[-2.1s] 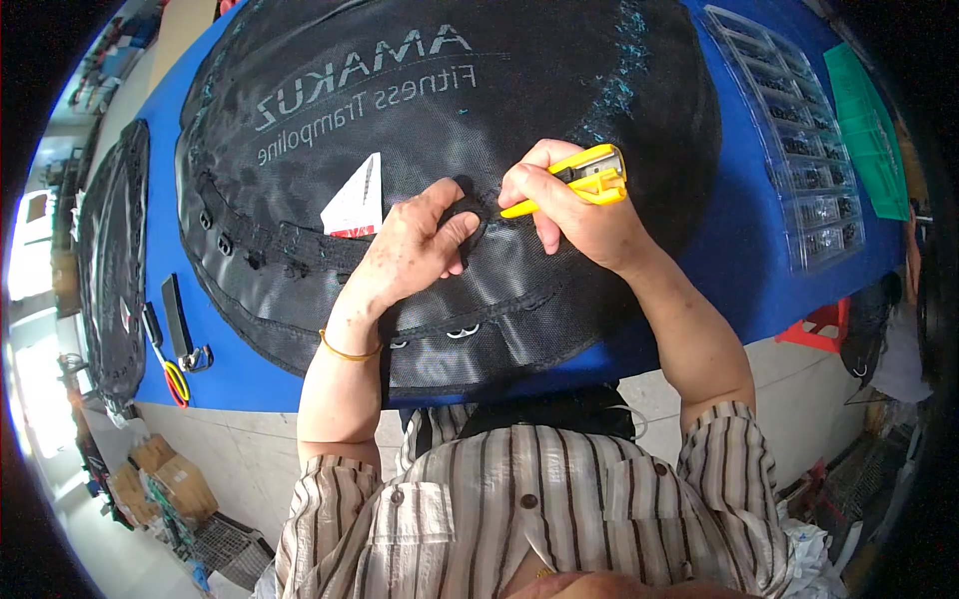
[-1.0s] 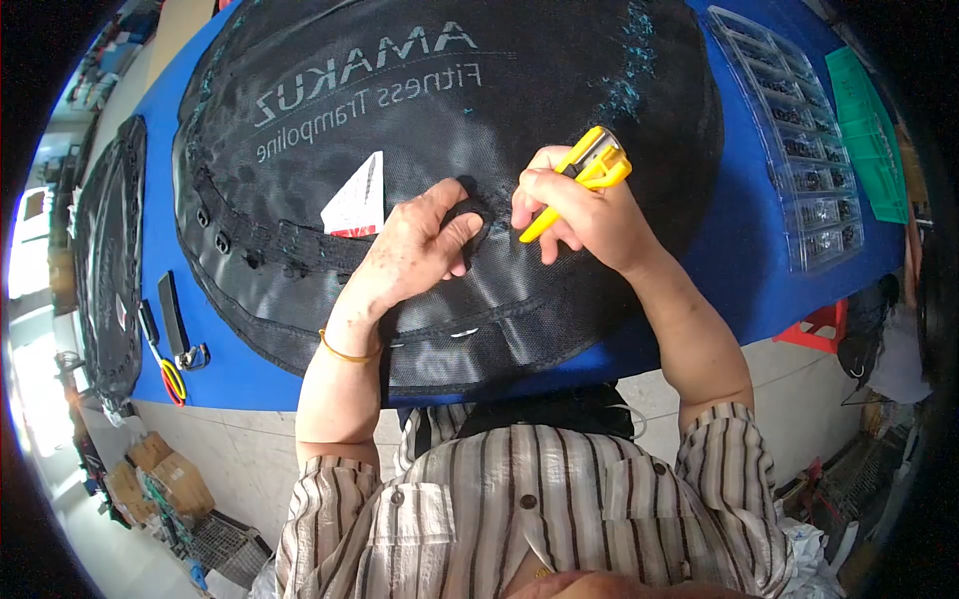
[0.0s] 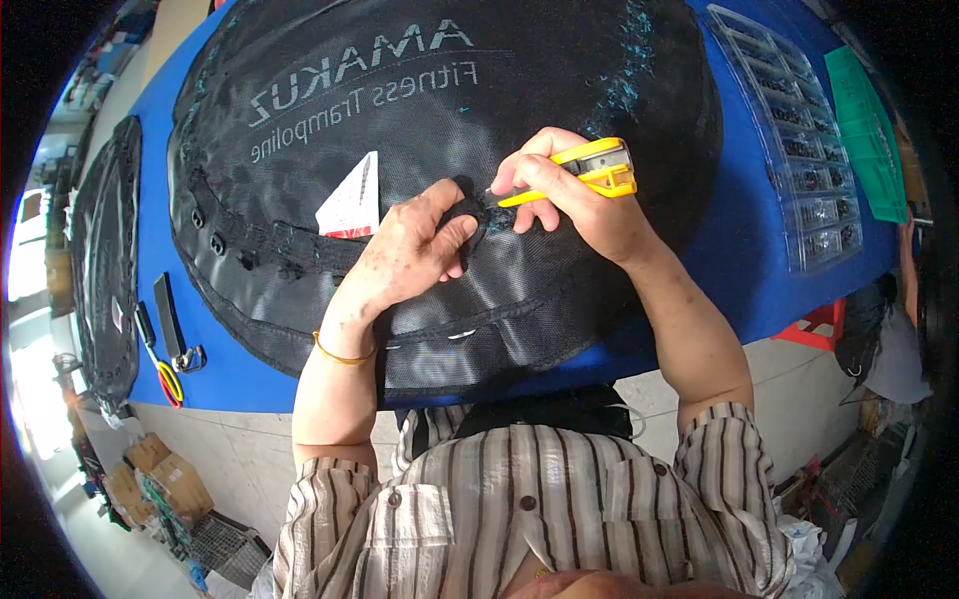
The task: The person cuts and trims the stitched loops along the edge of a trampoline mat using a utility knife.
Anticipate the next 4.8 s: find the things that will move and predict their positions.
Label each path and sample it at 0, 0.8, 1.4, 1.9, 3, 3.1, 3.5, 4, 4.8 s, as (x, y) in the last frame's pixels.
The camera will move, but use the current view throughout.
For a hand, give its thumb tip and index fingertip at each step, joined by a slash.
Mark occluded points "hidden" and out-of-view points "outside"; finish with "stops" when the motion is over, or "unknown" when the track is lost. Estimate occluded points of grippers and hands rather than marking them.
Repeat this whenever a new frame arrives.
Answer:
yellow utility knife: (575, 175) (581, 175) (569, 181) (567, 184) (568, 182) (566, 184) (565, 182) (565, 183) (575, 156)
right hand: (526, 162)/(514, 180) (530, 163)/(520, 185) (521, 168)/(510, 183) (518, 175)/(508, 191) (522, 170)/(511, 182) (520, 171)/(509, 184) (521, 171)/(510, 185) (519, 173)/(509, 186) (539, 146)/(528, 148)

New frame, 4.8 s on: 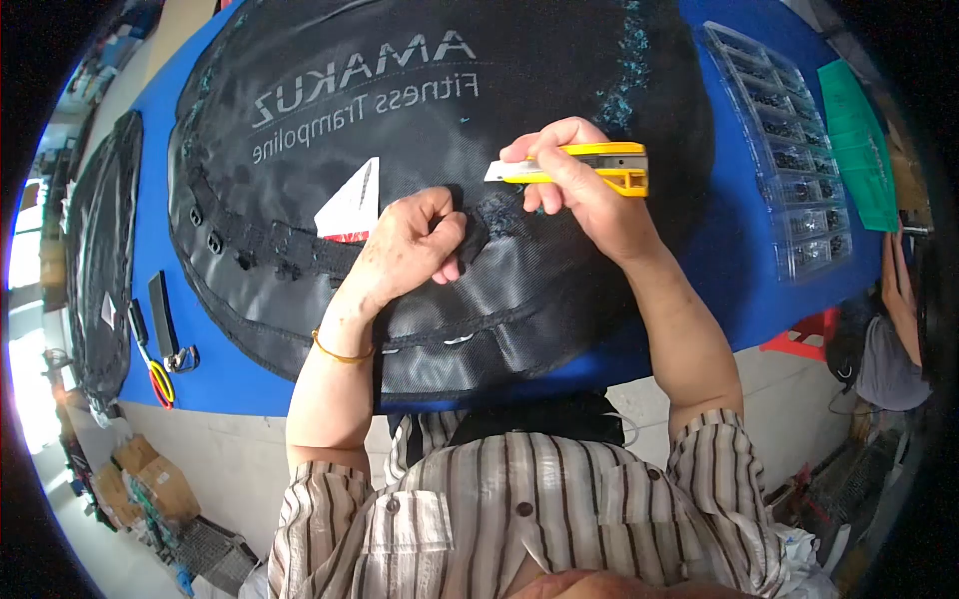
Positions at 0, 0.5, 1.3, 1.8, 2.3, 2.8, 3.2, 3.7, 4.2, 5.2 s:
yellow utility knife: (575, 166) (576, 149) (578, 146) (560, 178) (556, 177) (552, 186) (554, 184) (558, 182) (558, 179) (559, 174)
left hand: (464, 215)/(450, 237) (464, 216)/(451, 238) (464, 215)/(448, 239) (466, 217)/(449, 237) (467, 215)/(452, 238) (467, 214)/(452, 237) (467, 213)/(451, 236) (473, 226)/(450, 221) (478, 252)/(462, 241) (469, 230)/(451, 230)
right hand: (541, 156)/(530, 158) (554, 146)/(535, 123) (586, 129)/(567, 123) (552, 168)/(538, 165) (536, 162)/(533, 162) (528, 173)/(532, 173) (533, 172)/(531, 174) (536, 169)/(530, 177) (534, 170)/(529, 172) (541, 162)/(534, 164)

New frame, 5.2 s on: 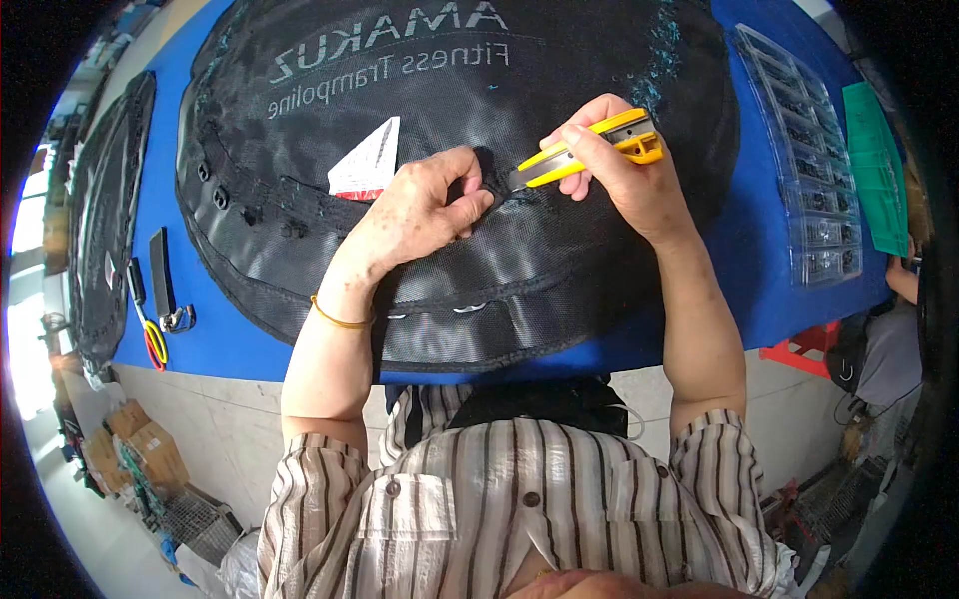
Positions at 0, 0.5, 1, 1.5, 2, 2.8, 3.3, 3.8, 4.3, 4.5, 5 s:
yellow utility knife: (590, 148) (585, 149) (594, 152) (589, 162) (578, 163) (575, 163) (592, 149) (579, 162) (568, 166) (570, 164) (581, 155)
right hand: (573, 135)/(565, 136) (576, 144)/(564, 138) (593, 167)/(578, 132) (585, 162)/(566, 131) (562, 160)/(554, 133) (552, 162)/(556, 143) (573, 138)/(571, 127) (562, 151)/(560, 138) (551, 159)/(549, 144) stops

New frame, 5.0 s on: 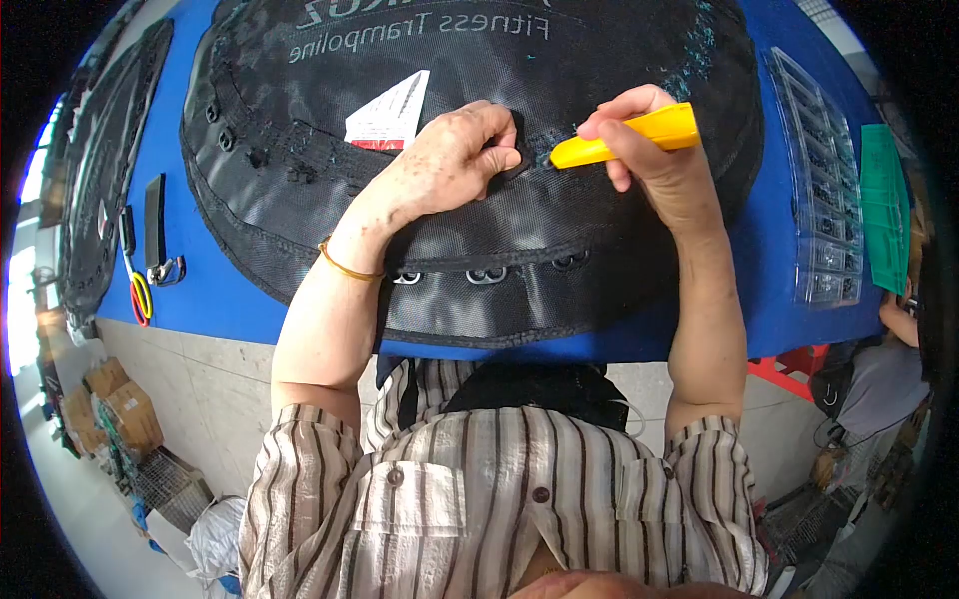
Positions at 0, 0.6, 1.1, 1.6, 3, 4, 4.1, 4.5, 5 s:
yellow utility knife: (625, 138) (628, 137) (611, 149) (609, 149) (635, 137) (609, 147) (609, 147) (611, 147) (628, 136)
right hand: (601, 136)/(600, 122) (616, 121)/(611, 113) (596, 138)/(590, 128) (592, 140)/(587, 127) (623, 121)/(617, 112) (596, 135)/(588, 124) (595, 135)/(588, 123) (586, 144)/(582, 135) (615, 119)/(612, 107)

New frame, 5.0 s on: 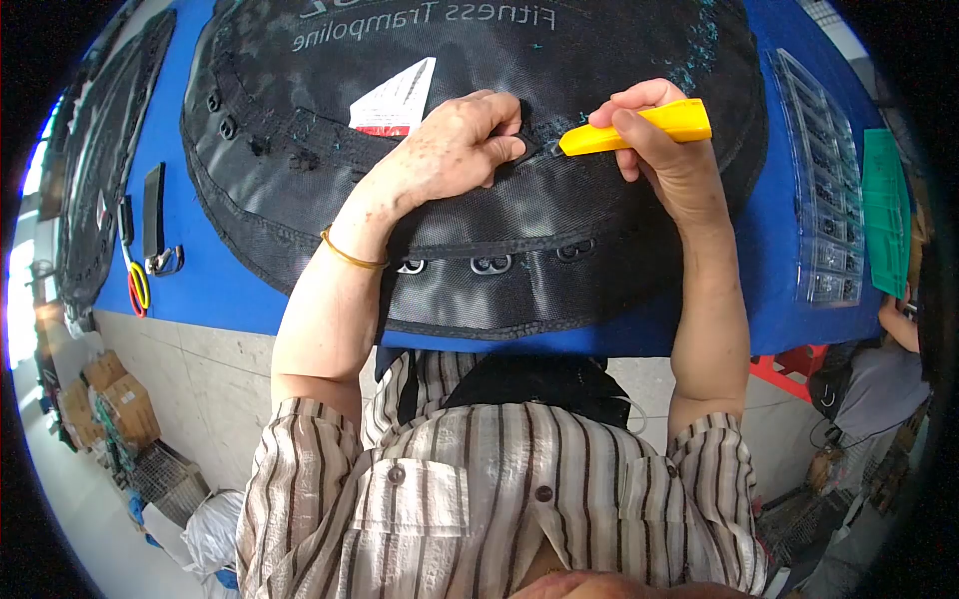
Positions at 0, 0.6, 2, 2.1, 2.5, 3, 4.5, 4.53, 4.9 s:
yellow utility knife: (634, 130) (612, 143) (628, 131) (633, 132) (617, 140) (615, 138) (656, 112) stops
left hand: (525, 145)/(505, 137) (525, 144)/(506, 139) (525, 145)/(508, 134) (523, 144)/(506, 133) (525, 144)/(503, 139) (527, 144)/(505, 139) (528, 146)/(503, 131) (530, 144)/(505, 124) (670, 496)/(712, 477)
right hand: (621, 112)/(619, 101) (599, 131)/(592, 119) (616, 114)/(611, 104) (620, 116)/(614, 104) (603, 130)/(599, 115) (602, 130)/(595, 115) (653, 91)/(649, 84) stops

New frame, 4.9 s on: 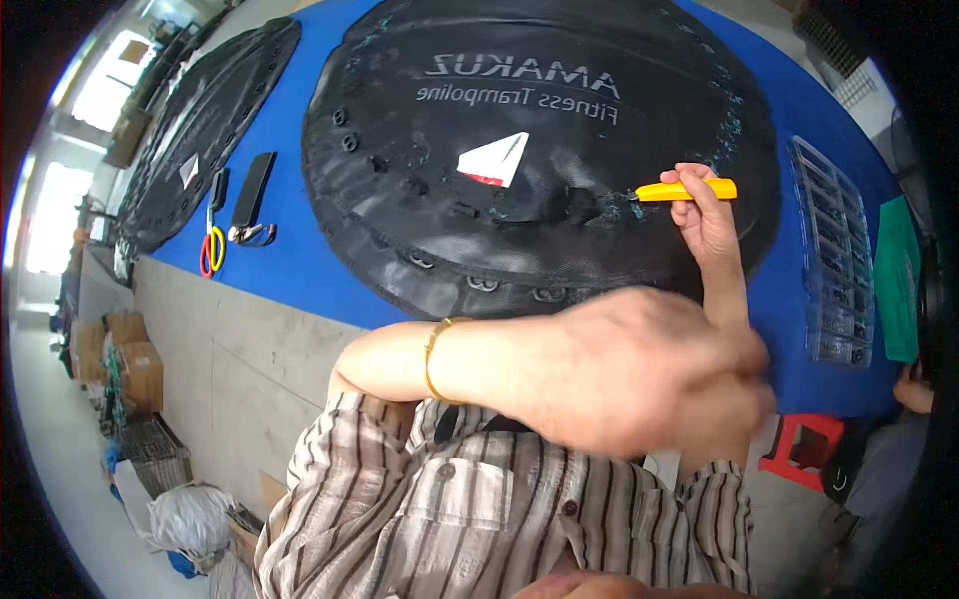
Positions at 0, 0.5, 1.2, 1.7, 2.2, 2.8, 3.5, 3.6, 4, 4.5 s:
left hand: (695, 423)/(727, 399) outside (640, 386)/(660, 371) (602, 198)/(592, 187) (590, 204)/(572, 199) (436, 243)/(429, 228) (498, 328)/(493, 279) (504, 330)/(499, 283) (473, 338)/(470, 297) (468, 328)/(442, 277)

